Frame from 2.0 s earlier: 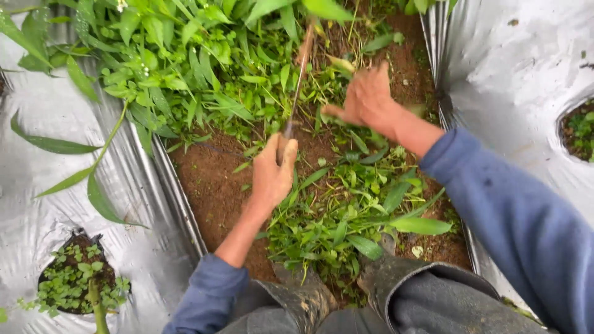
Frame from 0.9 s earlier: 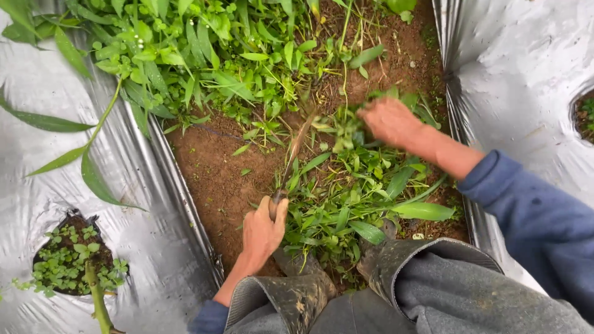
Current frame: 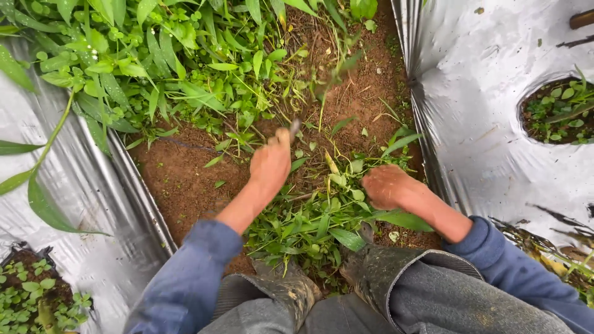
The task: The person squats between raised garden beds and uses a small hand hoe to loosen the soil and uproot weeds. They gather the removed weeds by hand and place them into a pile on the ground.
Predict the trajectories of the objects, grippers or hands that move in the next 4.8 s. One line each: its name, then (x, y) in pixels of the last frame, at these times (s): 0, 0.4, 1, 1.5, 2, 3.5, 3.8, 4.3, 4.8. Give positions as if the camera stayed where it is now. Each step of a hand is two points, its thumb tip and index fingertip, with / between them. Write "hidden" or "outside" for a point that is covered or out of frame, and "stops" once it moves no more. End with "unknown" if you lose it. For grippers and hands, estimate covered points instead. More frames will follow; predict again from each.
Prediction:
curved sickle with wooden handle: (300, 119) (273, 112) (269, 133) (288, 166) (287, 146) (287, 143) (282, 151) (295, 166) (308, 177)
bunch of green weeds: (371, 167) (374, 145) (371, 149) (377, 148) (374, 145) (374, 145) (371, 146) (368, 154) (368, 154)
left hand: (281, 152)/(279, 140) (264, 151)/(258, 136) (264, 168)/(262, 159) (270, 199)/(257, 194) (278, 169)/(266, 174) (275, 173)/(270, 169) (271, 184)/(268, 178) (291, 210)/(286, 205) (304, 229)/(302, 221)
right hand: (374, 201)/(375, 192) (367, 169)/(370, 173) (364, 175)/(364, 176) (367, 179)/(366, 176) (364, 178)/(366, 178) (368, 171)/(370, 173) (362, 176)/(371, 175) (361, 129)/(356, 124) (330, 134)/(329, 116)

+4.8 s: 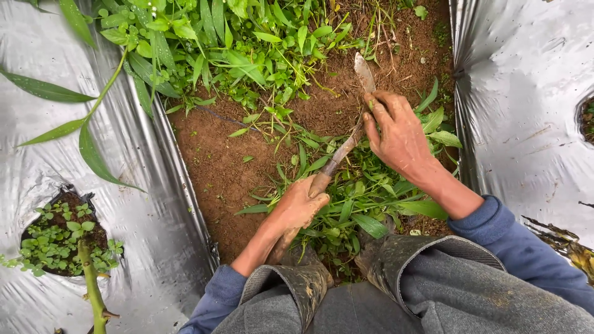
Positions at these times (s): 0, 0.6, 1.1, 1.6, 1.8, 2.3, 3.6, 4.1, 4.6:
curved sickle with wooden handle: (338, 157) (259, 138) (260, 161) (250, 140) (259, 147) (259, 141) (276, 135) (325, 164) (282, 141)
left hand: (328, 208)/(326, 201) (256, 173)/(247, 167) (277, 201)/(254, 188) (254, 178)/(247, 172) (263, 186)/(258, 180) (252, 178)/(243, 169) (272, 171)/(269, 165) (309, 211)/(315, 196) (287, 173)/(279, 167)
right hand: (366, 114)/(367, 97) (351, 164)/(354, 161) (346, 169)/(353, 164) (355, 179)/(368, 177) (354, 179)/(366, 176) (357, 180)/(369, 178) (359, 182)/(370, 178) (358, 139)/(363, 116) (357, 165)/(361, 158)

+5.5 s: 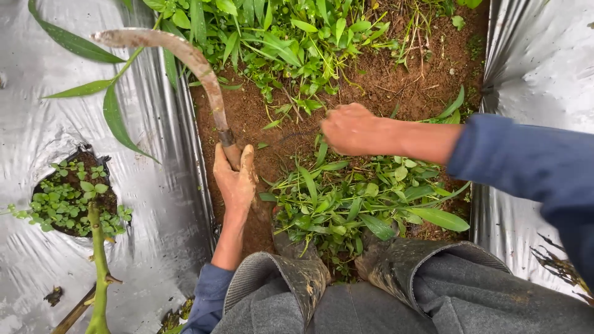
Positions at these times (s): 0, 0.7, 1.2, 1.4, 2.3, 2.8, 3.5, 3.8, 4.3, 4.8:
curved sickle with wooden handle: (219, 115) (214, 112) (229, 115) (227, 117) (218, 93) (188, 99) outside (303, 71) (297, 148) (320, 51)
thin brown stick: hidden (325, 77) (381, 143) (381, 143) (393, 187) (376, 192) stops
bunch of long-leaved green weeds: hidden hidden hidden hidden hidden hidden outside (346, 25) (350, 37) (353, 41)
left hand: (246, 149)/(241, 153) (234, 147)/(230, 159) (249, 146)/(242, 157) (245, 151)/(240, 160) (231, 142)/(215, 136) (225, 135)/(210, 141) (309, 29)/(305, 51) (297, 107)/(295, 122) (295, 182)/(293, 192) (313, 87)/(306, 102)
right hand: (336, 136)/(339, 133) (359, 127)/(353, 136) (477, 170)/(492, 182) (380, 125)/(392, 122) (354, 200)/(350, 198) (266, 8)/outside outside (357, 24)/(365, 32) (366, 38)/(376, 51) (365, 40)/(383, 61)

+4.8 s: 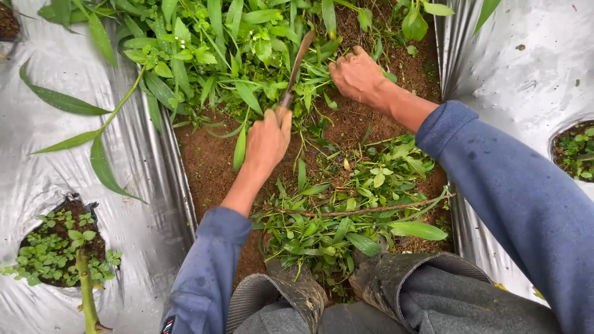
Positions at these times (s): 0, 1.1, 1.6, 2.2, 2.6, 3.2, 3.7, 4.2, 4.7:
curved sickle with wooden handle: (291, 85) (227, 62) (235, 66) (245, 168) (241, 65) (264, 150) (265, 97) (272, 183) (315, 173)
bunch of long-leaved green weeds: (320, 72) (277, 82) (294, 61) (302, 66) (306, 64) (314, 102) (315, 106) (338, 190) (338, 212)
left hand: (287, 117)/(283, 131) (244, 107)/(242, 99) (244, 103)/(238, 111) (256, 200)/(256, 204) (244, 95)/(237, 110) (275, 180)/(272, 188) (269, 133)/(264, 144) (282, 213)/(272, 216) (294, 195)/(283, 190)
right hand: (331, 71)/(350, 87) (277, 66)/(257, 51) (286, 50)/(281, 27) (295, 54)/(294, 40) (302, 46)/(289, 27) (323, 93)/(320, 83) (342, 104)/(318, 91) (359, 187)/(356, 183) (360, 242)/(355, 199)

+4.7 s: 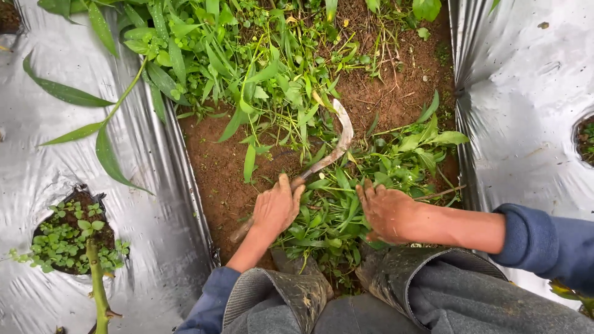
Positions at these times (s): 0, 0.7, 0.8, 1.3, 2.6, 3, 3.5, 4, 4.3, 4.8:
curved sickle with wooden handle: (320, 165) (294, 143) (303, 152) (331, 109) (326, 111) (335, 115) (323, 152) (307, 102) (318, 161) (331, 166)
bunch of long-leaved green weeds: (343, 204) (358, 198) stops
left hand: (300, 188)/(288, 182) (293, 165)/(283, 167) (299, 175)/(286, 177) (321, 137)/(318, 146) (322, 142)/(316, 156) (326, 143)/(318, 155) (318, 178)/(307, 186) (301, 131)/(296, 127) (297, 194)/(296, 183) (313, 188)/(311, 187)
right hand: (366, 235)/(361, 191) (367, 168)/(386, 155) (377, 146)/(388, 128) (402, 176)/(404, 181) (401, 183)/(400, 186) (400, 178)/(399, 181) (402, 184)/(402, 183) stops

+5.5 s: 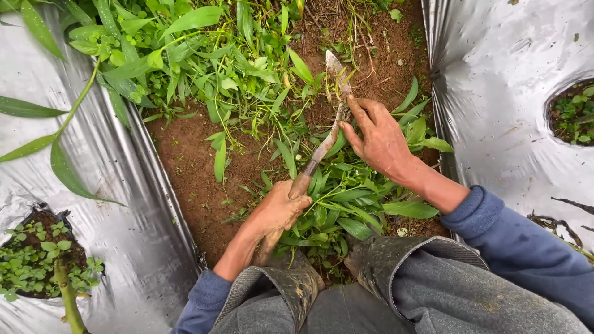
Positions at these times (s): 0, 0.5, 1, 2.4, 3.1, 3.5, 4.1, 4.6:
curved sickle with wooden handle: (320, 153) (302, 130) (322, 155) (304, 111) (316, 146) (283, 145) (290, 161) (279, 164)
left hand: (308, 202)/(302, 201) (288, 168)/(283, 157) (310, 203)/(305, 199) (289, 151)/(287, 141) (300, 196)/(301, 184) (265, 183)/(265, 172) (269, 178)/(275, 181) (265, 196)/(261, 183)
right hand: (343, 124)/(348, 101) (337, 183)/(330, 165) (347, 127)/(355, 110) (346, 158)/(356, 150) (339, 126)/(340, 117) (333, 179)/(338, 161) (341, 183)/(346, 161) (351, 182)/(348, 162)

